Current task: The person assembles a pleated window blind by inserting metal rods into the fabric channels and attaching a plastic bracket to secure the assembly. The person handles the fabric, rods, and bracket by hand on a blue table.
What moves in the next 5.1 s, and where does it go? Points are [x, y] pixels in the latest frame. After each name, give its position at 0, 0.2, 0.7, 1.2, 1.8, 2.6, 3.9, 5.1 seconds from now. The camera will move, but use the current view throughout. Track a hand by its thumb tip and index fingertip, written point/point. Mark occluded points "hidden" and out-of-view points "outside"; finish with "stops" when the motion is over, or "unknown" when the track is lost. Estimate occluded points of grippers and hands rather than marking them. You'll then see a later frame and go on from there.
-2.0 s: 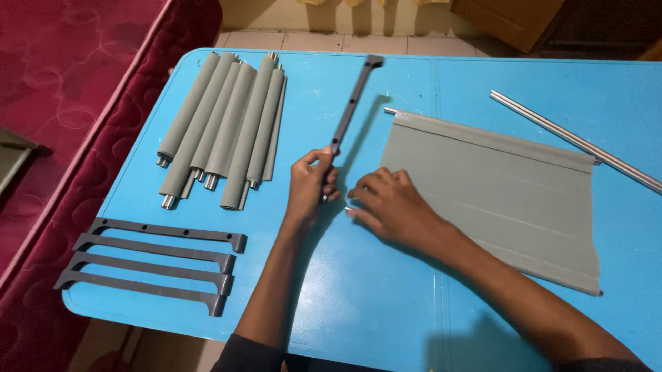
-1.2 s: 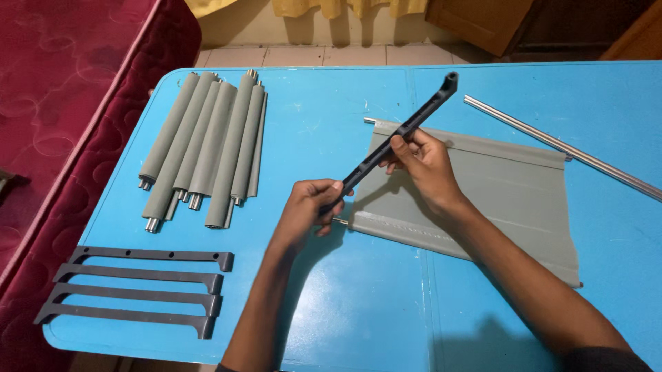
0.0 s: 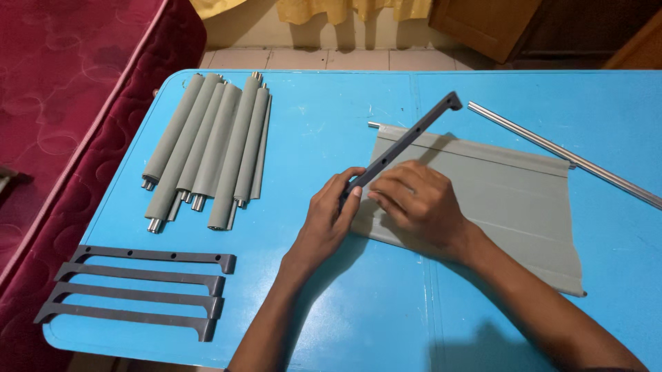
dark gray plastic bracket: [394, 153] [394, 155] [381, 155] [393, 145] [415, 163] [375, 150] [393, 159] [327, 111]
left hand: [359, 191]/[362, 171] [351, 188]/[359, 171] [336, 184]/[343, 171] [327, 176]/[349, 169] [340, 182]/[348, 174] [308, 164]/[318, 172] [334, 185]/[330, 182] [327, 191]/[324, 182]
right hand: [377, 199]/[378, 181] [382, 196]/[366, 161] [358, 225]/[344, 183] [375, 190]/[370, 156] [386, 186]/[389, 168] [406, 157]/[405, 123] [416, 158]/[413, 144] [354, 223]/[352, 213]

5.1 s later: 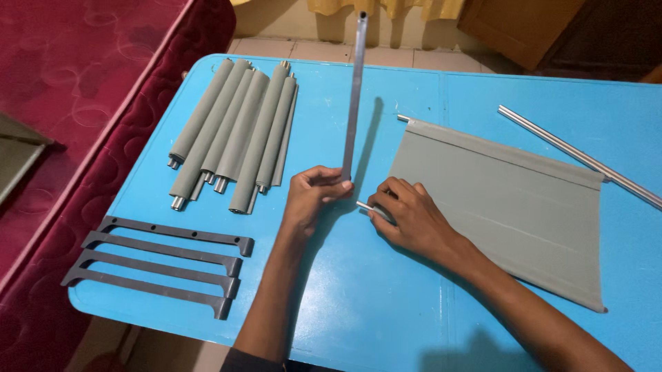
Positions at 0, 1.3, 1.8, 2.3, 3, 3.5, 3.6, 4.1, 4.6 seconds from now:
dark gray plastic bracket: [355, 103] [358, 141] [372, 139] [374, 135] [383, 155] [379, 151] [381, 149] [389, 131] [400, 137]
left hand: [348, 183]/[346, 174] [348, 188]/[341, 182] [366, 186]/[357, 192] [368, 183]/[359, 190] [354, 177]/[362, 201] [358, 179]/[359, 201] [358, 178]/[360, 201] [362, 179]/[364, 196] [386, 192]/[377, 198]
right hand: [373, 217]/[372, 208] [396, 219]/[395, 209] [394, 219]/[394, 208] [393, 222]/[394, 206] [392, 223]/[395, 211] [395, 221]/[397, 209] [395, 221]/[397, 209] [394, 222]/[394, 207] [388, 224]/[385, 211]

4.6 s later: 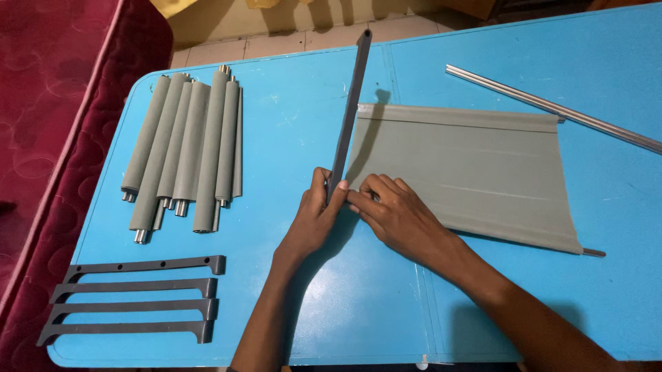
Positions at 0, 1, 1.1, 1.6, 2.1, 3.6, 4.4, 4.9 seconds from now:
dark gray plastic bracket: [348, 122] [340, 129] [339, 129] [332, 134] [324, 125] [336, 137] [338, 130] [338, 132]
left hand: [345, 181]/[339, 188] [344, 188]/[333, 183] [341, 188]/[330, 182] [334, 188]/[324, 183] [327, 184]/[320, 178] [318, 173]/[323, 186] [313, 171]/[324, 189] [316, 172]/[327, 191]
right hand: [354, 213]/[348, 200] [354, 212]/[357, 197] [354, 213]/[355, 197] [355, 218]/[354, 200] [346, 217]/[339, 196] [335, 199]/[339, 197] stops

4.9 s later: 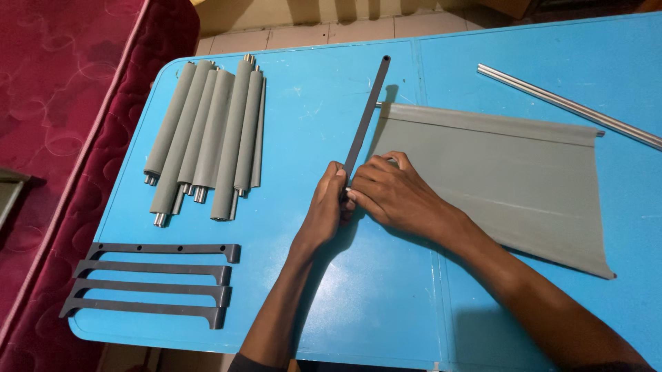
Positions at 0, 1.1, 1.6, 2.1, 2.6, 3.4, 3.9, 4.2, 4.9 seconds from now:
dark gray plastic bracket: [363, 128] [360, 137] [361, 180] [362, 189] [358, 196] [359, 203] stops
gray fabric panel with metal rods: [486, 185] [488, 183] [494, 197] [497, 204] [497, 203] [502, 217] [501, 221] [504, 222] [504, 226]
left hand: [338, 168]/[348, 188] [341, 173]/[344, 189] [358, 203]/[346, 237] [353, 162]/[345, 182] [367, 135]/[353, 125] [367, 140]/[359, 131] [364, 142]/[366, 134] stops
right hand: [355, 196]/[359, 200] [362, 204]/[361, 187] [364, 253]/[375, 252] [376, 158]/[381, 161] [372, 135]/[378, 129] [378, 139]/[376, 133] [380, 142]/[377, 140] [382, 139]/[380, 142] [378, 147]/[379, 147]

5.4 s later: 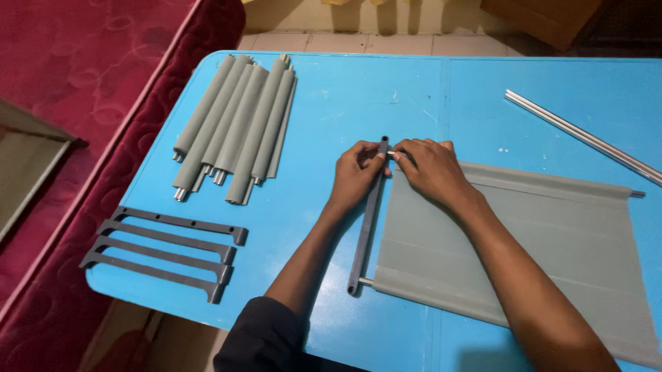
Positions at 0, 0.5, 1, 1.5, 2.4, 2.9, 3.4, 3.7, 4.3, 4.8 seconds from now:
gray fabric panel with metal rods: [514, 255] [486, 244] [480, 240] [486, 239] [508, 252] [505, 252] stops
left hand: [383, 155]/[386, 150] [386, 155]/[372, 134] [384, 155]/[376, 142] [385, 154]/[378, 138] [379, 154]/[378, 141] [379, 156]/[378, 142] [379, 155]/[382, 145] [377, 157]/[375, 145] [375, 155]/[374, 142] [378, 168]/[366, 149]
right hand: [395, 156]/[397, 158] [386, 158]/[390, 154] [386, 155]/[388, 151] [384, 155]/[388, 149] [391, 153]/[391, 151] [390, 151]/[390, 148] [388, 152]/[389, 150] [388, 154]/[387, 151] [392, 160]/[392, 155] [390, 243]/[388, 230]

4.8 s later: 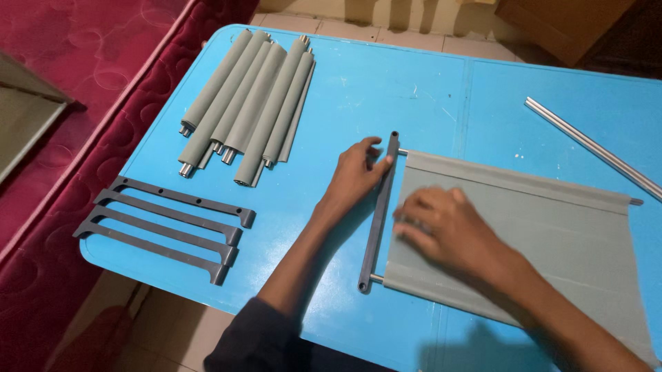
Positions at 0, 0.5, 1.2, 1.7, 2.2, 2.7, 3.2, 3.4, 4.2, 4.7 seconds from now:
dark gray plastic bracket: [381, 211] [367, 206] [359, 204] [351, 199] [347, 194] [357, 201] stops
gray fabric panel with metal rods: [516, 255] [500, 249] [482, 239] [510, 252] [514, 267] [527, 264] [559, 243] [536, 203] [569, 199] [519, 232]
left hand: [392, 157]/[380, 136] [362, 250]/[355, 235] [350, 239]/[344, 232] [346, 236]/[340, 232] [344, 228]/[335, 220] [378, 179]/[418, 156] [413, 181]/[438, 172] [410, 194]/[438, 174] [420, 269]/[398, 271] [399, 280]/[386, 253]
right hand: [401, 234]/[399, 220] [361, 293]/[361, 273] [352, 282]/[345, 268] [357, 282]/[361, 279] [390, 313]/[391, 281] [427, 304]/[422, 285] [514, 250]/[520, 226] [566, 198]/[573, 177] [473, 110]/[459, 101] [429, 148]/[426, 147]

